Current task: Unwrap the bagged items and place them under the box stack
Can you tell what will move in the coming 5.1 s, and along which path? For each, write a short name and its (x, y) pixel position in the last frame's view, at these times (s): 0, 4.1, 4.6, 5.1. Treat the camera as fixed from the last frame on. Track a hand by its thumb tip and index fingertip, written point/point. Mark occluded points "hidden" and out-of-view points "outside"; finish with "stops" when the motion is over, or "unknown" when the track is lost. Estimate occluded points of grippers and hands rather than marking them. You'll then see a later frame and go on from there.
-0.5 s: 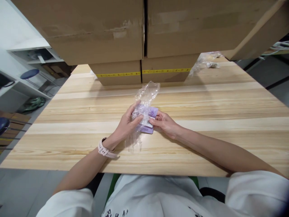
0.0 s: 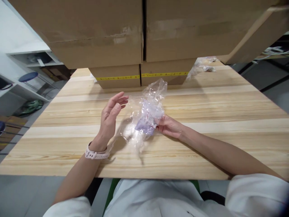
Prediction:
right hand: (156, 120)/(149, 113) (185, 78)/(182, 72) unknown

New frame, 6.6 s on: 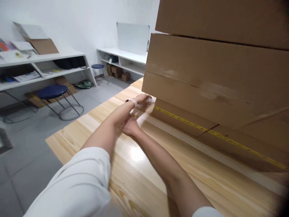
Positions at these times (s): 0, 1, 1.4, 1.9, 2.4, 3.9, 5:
clear plastic wrap of the round snacks: (150, 101) (199, 184) (193, 170) (193, 172) (199, 183) (185, 177) (187, 175)
clear plastic wrap of the gray and dark snacks: hidden (208, 202) (192, 197) (239, 184) (248, 191) stops
left hand: (152, 100)/(151, 97) (197, 202)/(206, 175) (201, 173)/(193, 174) (191, 166)/(180, 170) (197, 177)/(185, 178) (165, 152)/(164, 141) (174, 166)/(178, 168)
right hand: (118, 122)/(119, 117) (229, 193)/(221, 177) (199, 204)/(209, 169) (224, 197)/(241, 180) (241, 196)/(232, 191) outside/(233, 208) outside/(198, 211)

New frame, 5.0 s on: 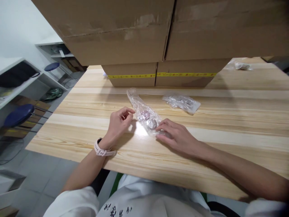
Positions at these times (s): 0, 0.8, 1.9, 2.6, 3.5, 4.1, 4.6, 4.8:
clear plastic wrap of the round snacks: (145, 116) (153, 131) (158, 128) (158, 129) (142, 135) (162, 126) (153, 125) (157, 134)
small red round snack packet: (145, 115) hidden hidden hidden hidden hidden (151, 121) (152, 123)
small brown round snack packet: (152, 124) hidden hidden hidden hidden (160, 130) (160, 130) (163, 129)
left hand: (131, 114)/(135, 114) (159, 140)/(150, 105) (161, 140)/(164, 115) (164, 137)/(166, 121) (135, 136)/(127, 137) (159, 135)/(162, 125) (149, 153)/(150, 155) (157, 176)/(157, 176)
right hand: (158, 135)/(155, 132) (156, 123)/(160, 130) (162, 119)/(155, 115) (163, 121)/(155, 115) (156, 132)/(153, 122) (174, 115)/(168, 114) (169, 114)/(168, 116) (169, 113)/(167, 115)

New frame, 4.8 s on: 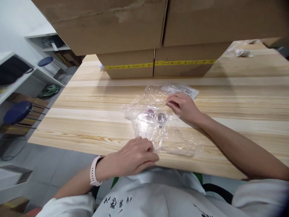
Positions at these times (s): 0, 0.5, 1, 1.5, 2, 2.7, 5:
clear plastic wrap of the round snacks: (156, 122) (152, 125) (153, 128) (157, 134) (157, 134) (152, 129) hidden
small red round snack packet: (150, 113) (147, 118) (147, 118) (144, 121) (149, 117) (157, 116) hidden
small brown round snack packet: (161, 118) (158, 124) (158, 124) (158, 125) (165, 120) (168, 115) hidden
left hand: (156, 161)/(156, 160) (143, 154)/(136, 142) (136, 151)/(130, 149) (145, 126)/(142, 120) (149, 120)/(152, 106) (151, 125)/(154, 106) (153, 113)/(154, 115)
right hand: (168, 103)/(165, 105) (168, 155)/(167, 148) (184, 167)/(183, 166) (166, 132)/(162, 127) (163, 127)/(157, 113) (162, 125)/(162, 118) unknown

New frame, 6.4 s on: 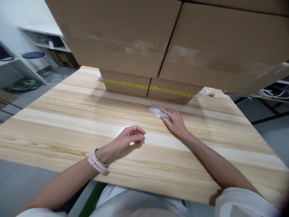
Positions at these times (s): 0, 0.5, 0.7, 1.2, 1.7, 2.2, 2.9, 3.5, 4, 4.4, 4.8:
clear plastic wrap of the gray and dark snacks: (159, 113) (144, 129) (146, 127) (146, 142) (152, 128) (154, 121) (151, 136) (151, 132) (161, 132) stops
small dark snack packet: hidden hidden hidden hidden (163, 128) (162, 122) hidden hidden hidden hidden hidden
left hand: (147, 137)/(144, 135) (141, 131)/(132, 111) (142, 133)/(139, 119) (140, 131)/(138, 131) (125, 121)/(120, 120) (117, 112)/(112, 107) (129, 119)/(127, 123) (154, 149)/(161, 137) (153, 149)/(161, 138) (153, 149)/(161, 139) (148, 136)/(154, 132)
right hand: (161, 119)/(161, 113) (148, 130)/(145, 128) (142, 140)/(143, 124) (145, 149)/(140, 129) (175, 137)/(165, 126) (186, 116)/(183, 113) (167, 130)/(165, 136) (167, 132)/(167, 134) (177, 131)/(172, 122) (210, 111)/(205, 111) (162, 144)/(164, 138)

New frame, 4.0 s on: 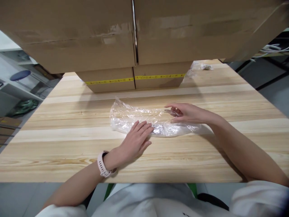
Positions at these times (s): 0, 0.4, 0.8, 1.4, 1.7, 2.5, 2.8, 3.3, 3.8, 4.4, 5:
clear plastic wrap of the gray and dark snacks: (156, 122) (157, 121) (156, 121) (151, 123) (151, 124) (151, 124) (151, 126) (149, 130) (151, 142) (151, 148) (154, 164)
small pale gray snack packet: hidden hidden hidden hidden (143, 139) (141, 151) (141, 153) (138, 155) (138, 155) (138, 155) (140, 141)
small dark snack packet: hidden hidden hidden hidden (158, 141) (159, 151) (159, 152) (159, 150) (159, 150) (159, 153) hidden
left hand: (151, 141)/(156, 129) (150, 141)/(156, 130) (143, 130)/(147, 124) (148, 155)/(145, 146) (145, 147)/(143, 134) (143, 155)/(144, 150) (145, 159)/(144, 147) (132, 130)/(130, 133) (131, 195)/(133, 199) (134, 160)/(140, 151) (145, 153)/(144, 136)
right hand: (171, 117)/(167, 109) (204, 87)/(199, 88) (158, 134)/(161, 128) (163, 146)/(163, 144) (161, 148)/(157, 136) (166, 155)/(162, 155) (166, 155)/(160, 151) (163, 126)/(165, 129) outside/(198, 208) (164, 156)/(163, 154) (164, 149)/(162, 145)

